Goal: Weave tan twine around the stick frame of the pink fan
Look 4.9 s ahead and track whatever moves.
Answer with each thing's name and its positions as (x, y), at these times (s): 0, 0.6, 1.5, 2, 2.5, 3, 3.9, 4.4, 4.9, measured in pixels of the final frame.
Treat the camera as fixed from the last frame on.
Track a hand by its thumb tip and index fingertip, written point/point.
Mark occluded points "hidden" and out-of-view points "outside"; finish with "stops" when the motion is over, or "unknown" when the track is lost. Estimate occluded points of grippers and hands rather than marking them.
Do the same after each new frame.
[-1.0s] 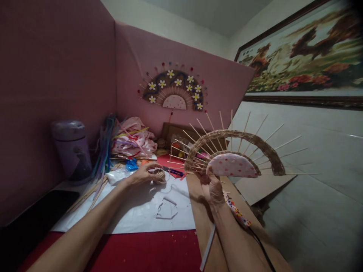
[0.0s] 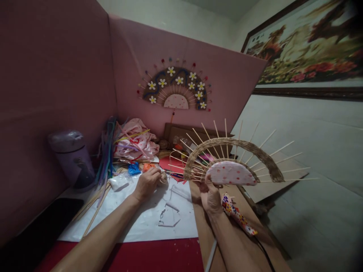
tan twine: (163, 179) (156, 181) (167, 172) (159, 181) (161, 180) (156, 172) (155, 142) (179, 173) (169, 173)
left hand: (160, 177)/(161, 181) (156, 165)/(155, 169) (168, 117)/(161, 129) (162, 158)/(160, 159) (156, 185)/(159, 176) (158, 154)/(158, 149) (119, 93)/(137, 93) (190, 174)/(194, 166) unknown
right hand: (205, 174)/(203, 166) (207, 173)/(204, 167) (209, 174)/(206, 167) (212, 172)/(208, 166) (211, 172)/(209, 166) (212, 172)/(210, 166) (213, 171)/(211, 168) (218, 171)/(213, 166) (218, 171)/(214, 165)

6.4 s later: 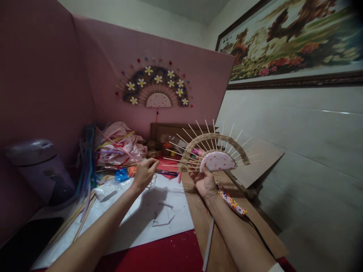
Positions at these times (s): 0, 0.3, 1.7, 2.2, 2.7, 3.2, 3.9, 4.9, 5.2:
pink fan with stick frame: (214, 154) (206, 155) (199, 159) (200, 162) (198, 160) (198, 159) (205, 163) (198, 160) (195, 160)
tan twine: (153, 175) (158, 172) (157, 173) (153, 174) (151, 176) (153, 177) (151, 177) (139, 184) (140, 184)
left hand: (160, 162)/(160, 166) (162, 165)/(162, 167) (160, 171)/(162, 173) (153, 167)/(153, 169) (151, 166)/(152, 166) (156, 168)/(157, 171) (150, 167)/(151, 167) (169, 178)/(167, 185) (174, 179)/(175, 182)
right hand: (201, 162)/(198, 158) (197, 164)/(195, 159) (193, 165)/(189, 167) (193, 166)/(189, 168) (190, 166)/(185, 169) (190, 166)/(186, 168) (197, 165)/(192, 167) (192, 167)/(186, 167) (188, 169)/(183, 170)

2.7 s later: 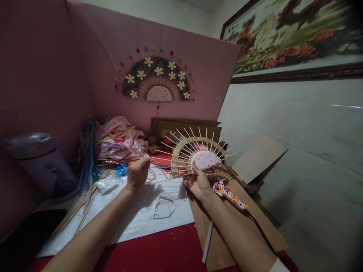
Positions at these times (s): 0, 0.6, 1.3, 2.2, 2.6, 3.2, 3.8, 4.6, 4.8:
pink fan with stick frame: (200, 155) (199, 155) (206, 159) (199, 155) (196, 155) (203, 161) (206, 162) (200, 161) (198, 162)
tan twine: (151, 171) (154, 171) (152, 172) (139, 178) stops
left hand: (151, 161)/(152, 161) (156, 163)/(157, 165) (151, 162)/(151, 162) (169, 173)/(168, 180) (175, 174)/(176, 177) (172, 183)/(177, 183) (168, 168)/(167, 168) (170, 171)/(170, 168) (172, 174)/(173, 171)
right hand: (191, 161)/(186, 164) (191, 161)/(187, 163) (199, 160)/(193, 162) (193, 162)/(187, 162) (189, 164)/(184, 165) (187, 164)/(182, 162) (191, 161)/(184, 163) (190, 163)/(177, 170) (189, 164)/(177, 172)

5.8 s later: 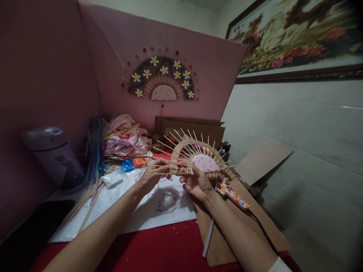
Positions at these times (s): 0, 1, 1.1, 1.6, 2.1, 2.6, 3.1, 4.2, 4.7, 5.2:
pink fan with stick frame: (200, 159) (206, 158) (207, 158) (206, 159) (210, 160) (205, 158) (203, 160) (194, 161) stops
tan twine: (153, 174) (144, 173) (144, 172) (144, 176) (142, 177) (148, 176) hidden (157, 174) stops
right hand: (190, 162)/(183, 168) (194, 159)/(187, 161) (194, 159)/(188, 162) (193, 160)/(186, 163) (196, 159)/(188, 159) (196, 160)/(187, 163) (195, 161)/(187, 167) (189, 165)/(183, 175) stops

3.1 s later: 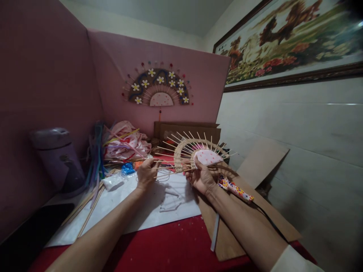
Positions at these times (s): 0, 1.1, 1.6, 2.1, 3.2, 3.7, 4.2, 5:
pink fan with stick frame: (202, 155) (193, 156) (192, 157) (192, 157) (189, 158) (188, 157) (196, 156) (200, 156)
tan twine: hidden (158, 172) (158, 172) (157, 173) (150, 173) (154, 172) (162, 175) (166, 174)
right hand: (194, 157)/(188, 164) (189, 160)/(184, 170) (187, 162)/(181, 171) (187, 162)/(183, 172) (186, 166)/(181, 173) (186, 167)/(179, 175) (192, 158)/(185, 167) (195, 157)/(188, 163)

